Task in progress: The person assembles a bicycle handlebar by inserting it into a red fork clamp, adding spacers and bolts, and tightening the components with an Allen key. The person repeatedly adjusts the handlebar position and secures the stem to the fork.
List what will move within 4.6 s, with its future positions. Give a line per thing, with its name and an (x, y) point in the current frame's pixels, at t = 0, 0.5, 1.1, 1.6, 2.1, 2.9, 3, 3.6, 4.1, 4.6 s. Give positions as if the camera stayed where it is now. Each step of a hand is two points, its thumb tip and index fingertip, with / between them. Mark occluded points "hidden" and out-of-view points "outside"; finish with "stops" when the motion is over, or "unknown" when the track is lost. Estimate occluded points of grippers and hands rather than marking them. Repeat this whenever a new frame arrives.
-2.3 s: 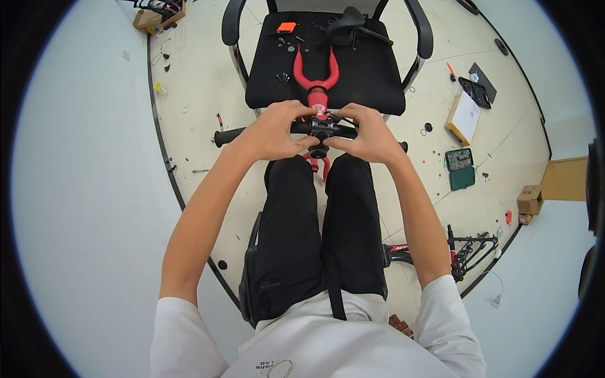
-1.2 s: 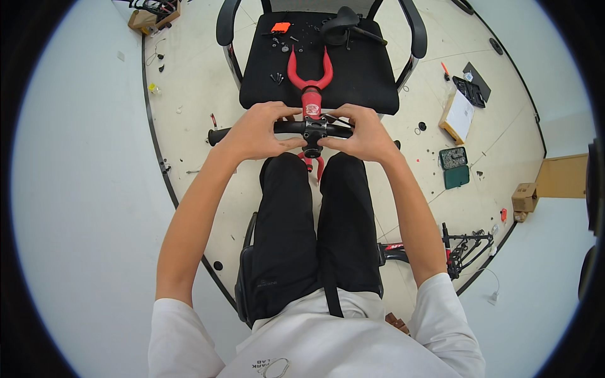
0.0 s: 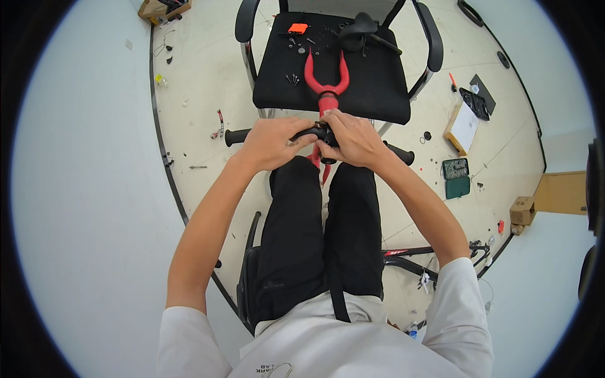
black bicycle handlebar: (316, 135) (326, 132) (329, 141) (342, 166) (356, 198) (326, 143) (315, 131) (298, 118) (326, 125) (345, 143)
black stem faceplate: (325, 133) (336, 135) (341, 144) (354, 160) (356, 174) (383, 82) (347, 67) (314, 64) (288, 64) (288, 64)
small dark Allen key: hidden hidden hidden hidden (345, 150) hidden hidden hidden hidden (419, 148)
left hand: (313, 138)/(312, 125) (318, 144)/(316, 123) (327, 153)/(319, 133) (337, 170)/(323, 153) (344, 180)/(327, 164) (313, 154)/(293, 153) (312, 152)/(294, 151) (334, 163)/(313, 153) (325, 150)/(308, 147) (308, 140)/(288, 127)
right hand: (319, 141)/(327, 122) (325, 148)/(334, 122) (332, 158)/(343, 129) (340, 172)/(349, 141) (351, 178)/(356, 158) (369, 89)/(379, 89) (334, 79)/(346, 70) (275, 69)/(290, 56) (383, 110)/(393, 113) (379, 152)/(387, 145)

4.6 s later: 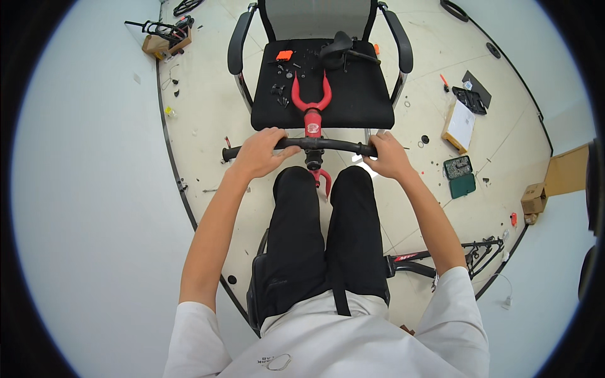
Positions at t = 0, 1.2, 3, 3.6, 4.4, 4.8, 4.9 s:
black bicycle handlebar: (312, 144) (331, 67) (337, 75) stops
small dark Allen key: (405, 147) hidden (352, 99) stops
long steel Allen key: hidden hidden hidden (326, 210) (314, 196) stops
left hand: (297, 151)/(280, 143) (324, 155)/(317, 139) (265, 240)/(248, 223) (332, 212)/(336, 219) (318, 209)/(314, 209) (312, 214)/(309, 216) (312, 214)/(310, 215)
right hand: (368, 157)/(374, 149) (370, 114)/(386, 115) (379, 72)/(389, 73) (329, 191)/(330, 194) (314, 172)/(312, 180) stops

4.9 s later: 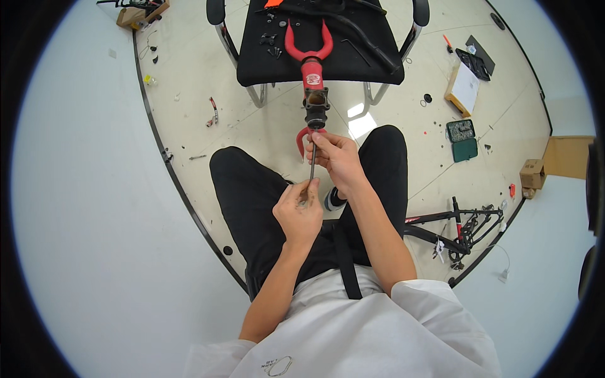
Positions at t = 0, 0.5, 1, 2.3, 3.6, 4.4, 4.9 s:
long steel Allen key: (313, 163) (324, 171) (328, 156) (330, 140) (330, 151) (330, 148) (306, 146)
left hand: (313, 181)/(311, 183) (317, 192)/(313, 189) (322, 159)/(324, 145) (295, 99)/(292, 106) (317, 57)/(303, 42) (329, 62)/(293, 37) (328, 63)/(293, 37)
right hand: (315, 134)/(308, 139) (337, 146)/(330, 146) (333, 161)/(342, 159) (328, 143)/(335, 140) (328, 152)/(342, 154) (369, 116)/(371, 146) (255, 152)/(264, 155)

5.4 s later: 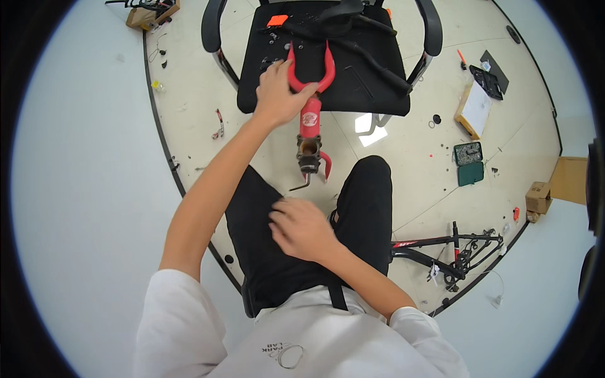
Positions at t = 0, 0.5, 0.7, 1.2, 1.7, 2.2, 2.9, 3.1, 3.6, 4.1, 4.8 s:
long steel Allen key: (302, 186) (306, 189) (306, 188) (312, 209) (314, 205) (313, 201) (310, 206) stops
left hand: (315, 90)/(286, 62) (308, 194)/(304, 184) (308, 192)/(303, 182) (313, 193)/(313, 188) (314, 185)/(312, 179) (312, 181)/(314, 178) (315, 177)/(313, 184) (317, 178)/(311, 179) (316, 175)/(314, 180) (316, 177)/(308, 178) (313, 177)/(313, 183)
right hand: (280, 220)/(281, 214) (309, 175)/(310, 176) (310, 179)/(312, 180) (316, 233)/(317, 226) (324, 190)/(321, 191) (324, 187)/(313, 190) (314, 197)/(304, 201) (315, 199)/(306, 203) (316, 199)/(303, 200) (318, 199)/(306, 199) (312, 203)/(302, 202)

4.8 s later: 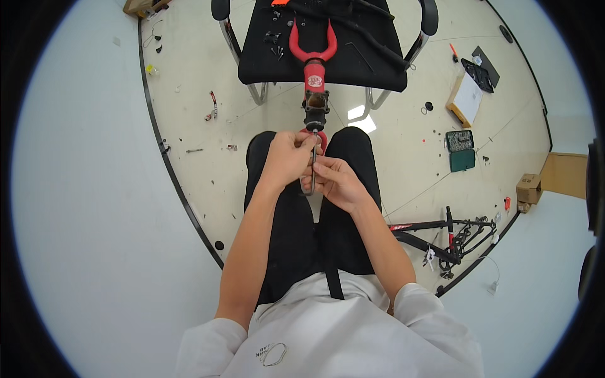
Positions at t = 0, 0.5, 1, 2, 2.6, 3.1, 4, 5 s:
left hand: (316, 140)/(315, 148) (316, 141)/(313, 146) (317, 145)/(312, 149) (318, 145)/(315, 148) (321, 146)/(322, 149) (317, 147)/(324, 147) (319, 150)/(311, 150) (322, 154)/(313, 157)
right hand: (315, 165)/(304, 166) (317, 162)/(302, 165) (314, 165)/(305, 164) (320, 164)/(311, 164) (320, 173)/(310, 177) (319, 177)/(306, 178) (315, 176)/(314, 179) (314, 175)/(303, 176)

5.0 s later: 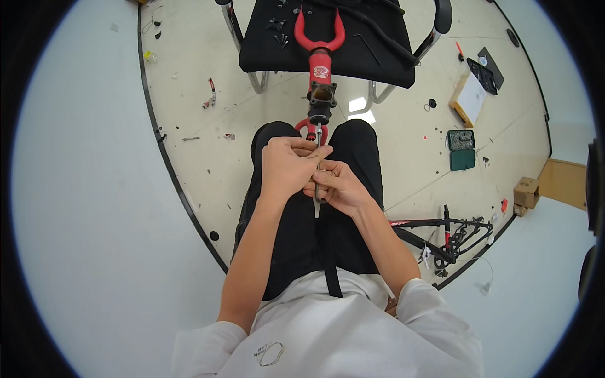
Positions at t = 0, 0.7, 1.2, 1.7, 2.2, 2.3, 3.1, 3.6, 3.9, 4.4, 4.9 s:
long steel Allen key: (318, 172) (322, 172) (320, 173) (323, 172) (320, 172) (320, 172) (321, 173) (319, 173) (316, 193) (318, 202) (317, 199)
black stem top cap with bolt: (319, 121) (319, 121) (319, 121) (319, 121) (319, 121) (319, 121) (319, 121) (318, 122) (319, 139) (292, 121) (261, 43)
left hand: (325, 149)/(314, 152) (322, 144)/(318, 149) (321, 143)/(322, 149) (329, 140)/(323, 149) (324, 143)/(327, 147) (324, 145)/(323, 147) (323, 147)/(320, 150) (322, 129)/(321, 137) (322, 144)/(322, 150) (294, 127)/(298, 130) (264, 46)/(256, 52)
right hand: (315, 171)/(303, 171) (324, 172)/(314, 171) (322, 171)/(312, 176) (326, 170)/(314, 172) (324, 172)/(312, 170) (325, 171)/(313, 169) (316, 177)/(313, 176) (319, 176)/(314, 180) (314, 188)/(311, 192) (317, 211)/(314, 211) (316, 205)/(312, 207)

